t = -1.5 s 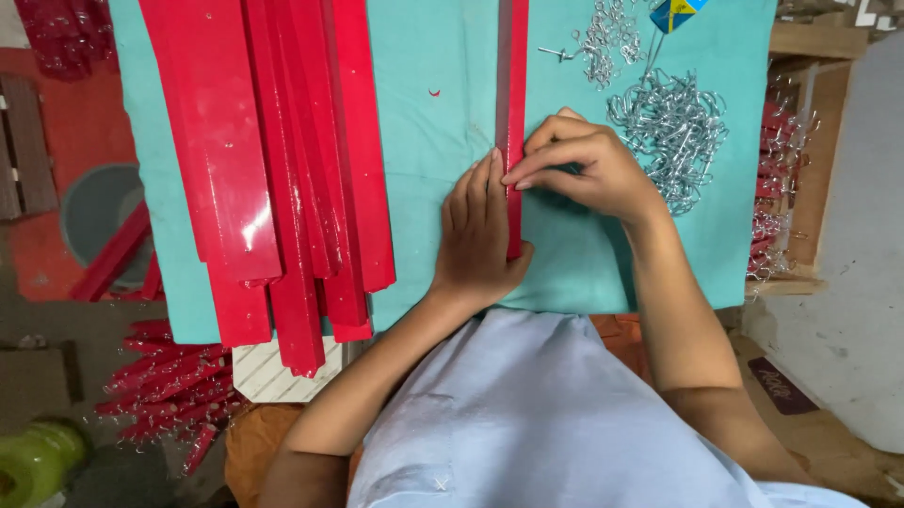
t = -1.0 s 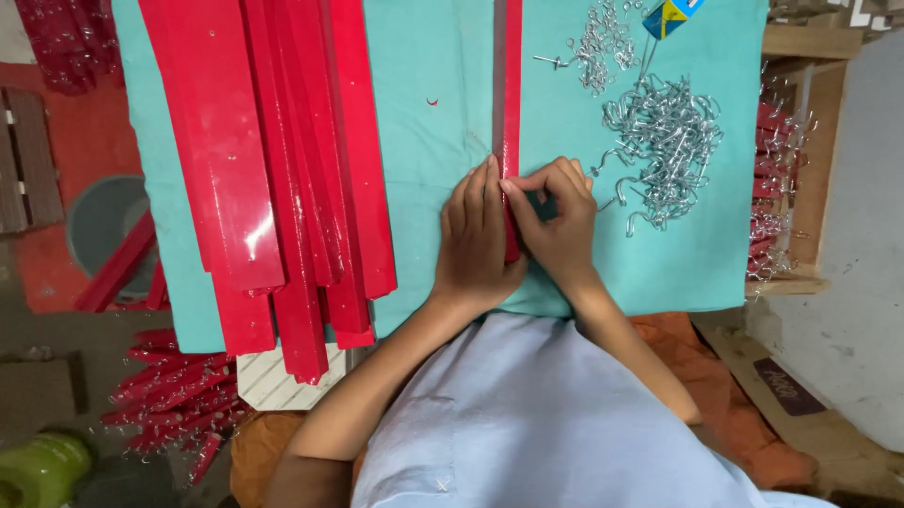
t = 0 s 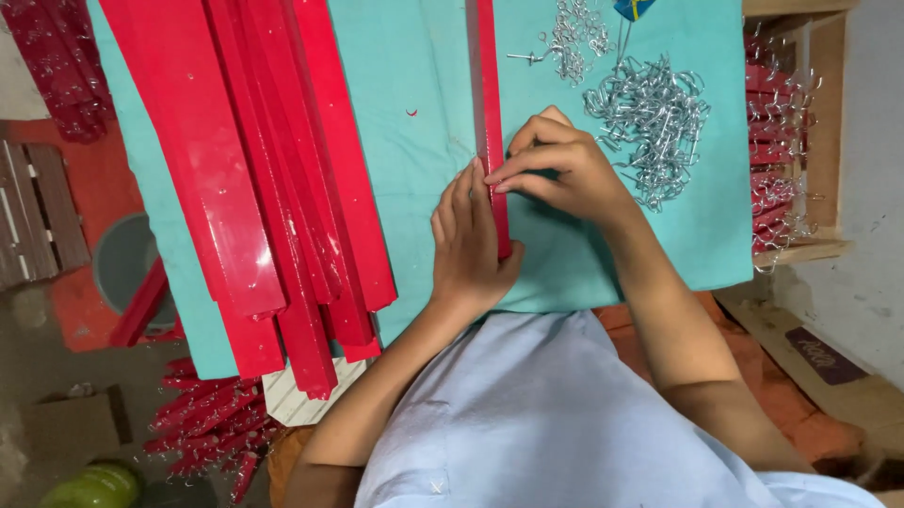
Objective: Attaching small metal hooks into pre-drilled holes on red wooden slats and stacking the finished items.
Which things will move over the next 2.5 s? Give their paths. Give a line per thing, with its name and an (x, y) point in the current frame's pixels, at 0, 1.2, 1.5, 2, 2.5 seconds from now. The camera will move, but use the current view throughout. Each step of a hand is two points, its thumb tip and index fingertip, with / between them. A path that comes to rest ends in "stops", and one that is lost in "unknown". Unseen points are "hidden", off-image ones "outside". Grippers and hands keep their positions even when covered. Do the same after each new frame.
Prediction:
right hand: (492, 189)/(493, 178) (482, 181)/(498, 185) (493, 188)/(490, 176) (477, 186)/(493, 180) (485, 174)/(513, 187)

